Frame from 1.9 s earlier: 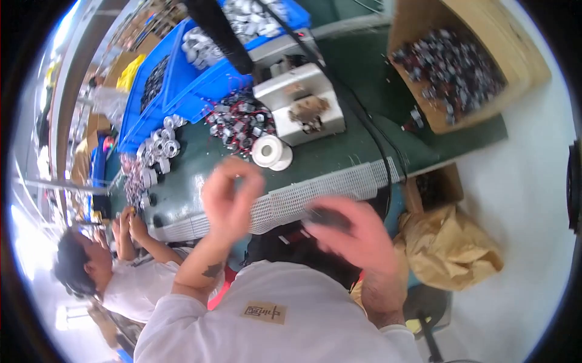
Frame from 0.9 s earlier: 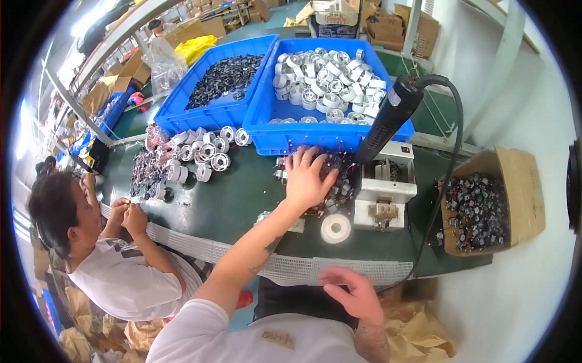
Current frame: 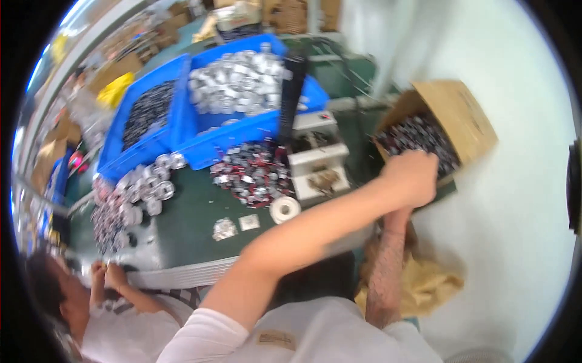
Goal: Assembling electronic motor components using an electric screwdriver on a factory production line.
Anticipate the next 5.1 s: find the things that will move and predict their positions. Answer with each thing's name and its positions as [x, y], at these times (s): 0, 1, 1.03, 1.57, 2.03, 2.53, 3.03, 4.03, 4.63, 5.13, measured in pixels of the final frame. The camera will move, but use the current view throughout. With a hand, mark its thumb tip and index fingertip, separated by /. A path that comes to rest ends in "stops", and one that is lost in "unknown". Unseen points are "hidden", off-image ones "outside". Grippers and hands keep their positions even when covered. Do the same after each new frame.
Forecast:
bunch of small wired motors: hidden hidden hidden hidden hidden hidden hidden [393, 147] [388, 136] [391, 139]
left hand: [420, 180]/[421, 168] [403, 146]/[383, 129] [403, 145]/[382, 129] [416, 148]/[403, 134] [421, 139]/[417, 119] [417, 146]/[413, 129] [414, 136]/[408, 123] [416, 145]/[400, 133] [425, 132]/[410, 118] [424, 136]/[409, 118]
right hand: [394, 176]/[394, 168] [396, 181]/[402, 176] [396, 178]/[402, 173] [422, 155]/[409, 138] [418, 154]/[409, 147] [415, 157]/[405, 146] [410, 151]/[402, 139] [418, 155]/[402, 140] [269, 146]/[243, 141] [404, 152]/[386, 133]

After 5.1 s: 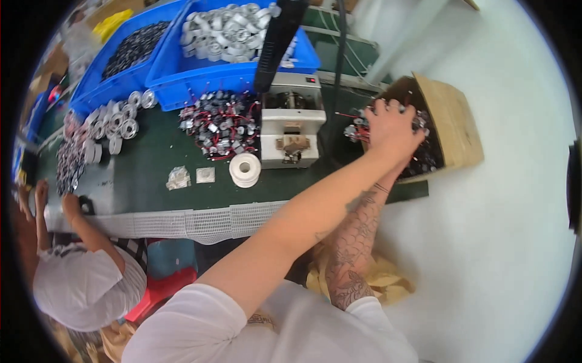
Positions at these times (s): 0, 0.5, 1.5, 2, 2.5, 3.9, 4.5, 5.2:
bunch of small wired motors: [384, 125] [389, 139] [347, 155] [196, 84] [224, 103] hidden hidden hidden
left hand: [419, 134]/[408, 111] [423, 149]/[414, 124] [428, 179]/[401, 105] [200, 76]/[190, 72] [217, 88]/[208, 79] [209, 135]/[198, 106] [415, 137]/[405, 125] [425, 147]/[405, 129]
right hand: [395, 142]/[380, 118] [426, 164]/[415, 133] [326, 167]/[337, 105] [209, 83]/[210, 78] [221, 96]/[236, 95] [376, 167]/[383, 166] [408, 165]/[405, 160] [405, 169]/[396, 158]

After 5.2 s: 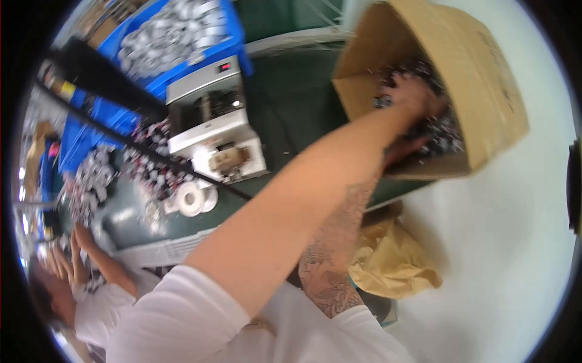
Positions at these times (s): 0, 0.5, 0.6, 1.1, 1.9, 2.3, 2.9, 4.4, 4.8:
bunch of small wired motors: hidden hidden hidden [408, 108] [400, 117] [407, 102] [379, 94] [107, 185] [145, 142]
left hand: [443, 105]/[413, 82] [452, 117]/[423, 84] [453, 120]/[427, 89] [450, 121]/[429, 92] [436, 127]/[422, 116] [429, 101]/[421, 87] [373, 72]/[374, 70] [96, 190]/[99, 179] [125, 137]/[122, 138]
right hand: [421, 137]/[409, 121] [438, 137]/[426, 118] [439, 142]/[427, 120] unknown

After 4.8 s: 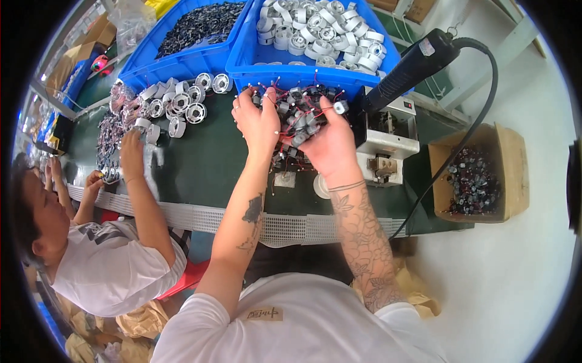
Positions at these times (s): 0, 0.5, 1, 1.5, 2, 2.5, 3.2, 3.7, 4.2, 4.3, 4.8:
black electric screwdriver: [409, 70] [409, 70] [409, 70] [409, 70] [461, 77] [466, 140] [477, 149] [478, 149] [455, 174] [447, 177] [450, 183]
bunch of small wired motors: [296, 111] [306, 109] [315, 117] hidden hidden hidden hidden hidden hidden hidden hidden
round white plastic housing: hidden hidden hidden hidden hidden hidden hidden [344, 172] [334, 183] stops
left hand: [271, 92]/[253, 90] [285, 101]/[270, 84] [320, 87]/[310, 75] [343, 125]/[344, 98] [281, 112]/[262, 85] [292, 124]/[278, 89] [318, 54]/[331, 43] [350, 183]/[350, 149] [318, 172]/[324, 151] [310, 149]/[319, 131] [319, 116]/[323, 108]
right hand: [323, 98]/[305, 96] [332, 92]/[312, 90] [333, 119]/[333, 106] [404, 116]/[430, 101] [440, 61]/[450, 37] [479, 165]/[442, 101] [498, 185]/[488, 135] [491, 194]/[482, 124] [449, 202]/[431, 133] [432, 199]/[421, 142] [423, 193]/[429, 159]

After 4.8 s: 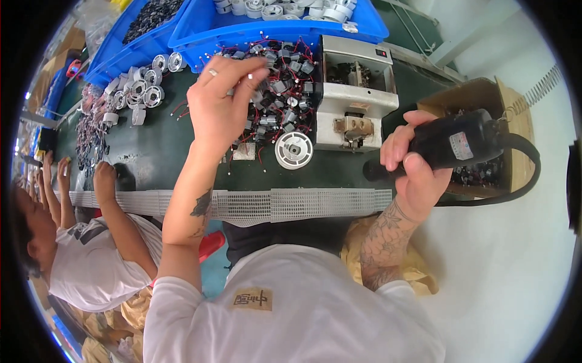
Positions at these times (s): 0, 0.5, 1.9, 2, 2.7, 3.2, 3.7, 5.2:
black electric screwdriver: [438, 145] [436, 126] [382, 116] [373, 114] [367, 122] [368, 102] [409, 116] [399, 117]
round white plastic housing: [294, 150] [294, 150] [296, 150] [294, 150] [294, 150] [293, 149] [229, 100] [152, 100]
left hand: [259, 74]/[260, 63] [252, 72]/[250, 65] [296, 148]/[293, 134] [296, 148]/[292, 135] [297, 148]/[292, 135] [295, 146]/[289, 128] [209, 97]/[207, 93] [291, 144]/[292, 130]
right hand: [400, 159]/[408, 113] [396, 116]/[414, 90] [334, 121]/[339, 74] [321, 125]/[332, 81] [304, 131]/[316, 94] [332, 118]/[324, 65] [428, 157]/[377, 95] [415, 162]/[353, 114]

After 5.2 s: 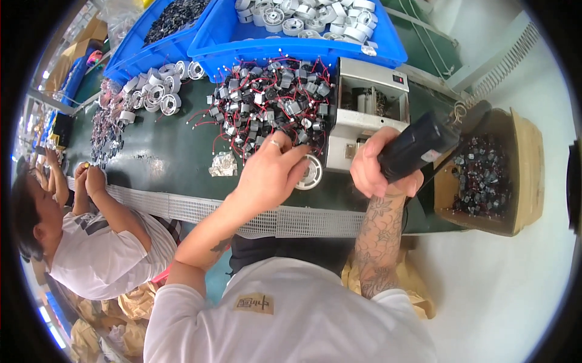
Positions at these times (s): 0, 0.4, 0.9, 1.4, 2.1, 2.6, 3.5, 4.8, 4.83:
black electric screwdriver: [409, 151] [412, 149] [419, 154] [443, 169] [425, 169] [393, 131] [384, 125] [416, 137] [416, 137]
left hand: [303, 164]/[305, 150] [271, 101]/[281, 91] [305, 165]/[297, 160] [296, 165]/[285, 165] [303, 166]/[292, 165] [304, 165]/[292, 155] [299, 162]/[289, 152] [278, 19]/[277, 8] [278, 20]/[277, 9]
right hand: [420, 197]/[365, 146] [421, 195]/[365, 148] [427, 200]/[380, 140] [407, 159]/[431, 126] [394, 179]/[397, 107] [343, 140]/[349, 86] [338, 141]/[342, 86] [415, 184]/[373, 131] [415, 185]/[372, 132]

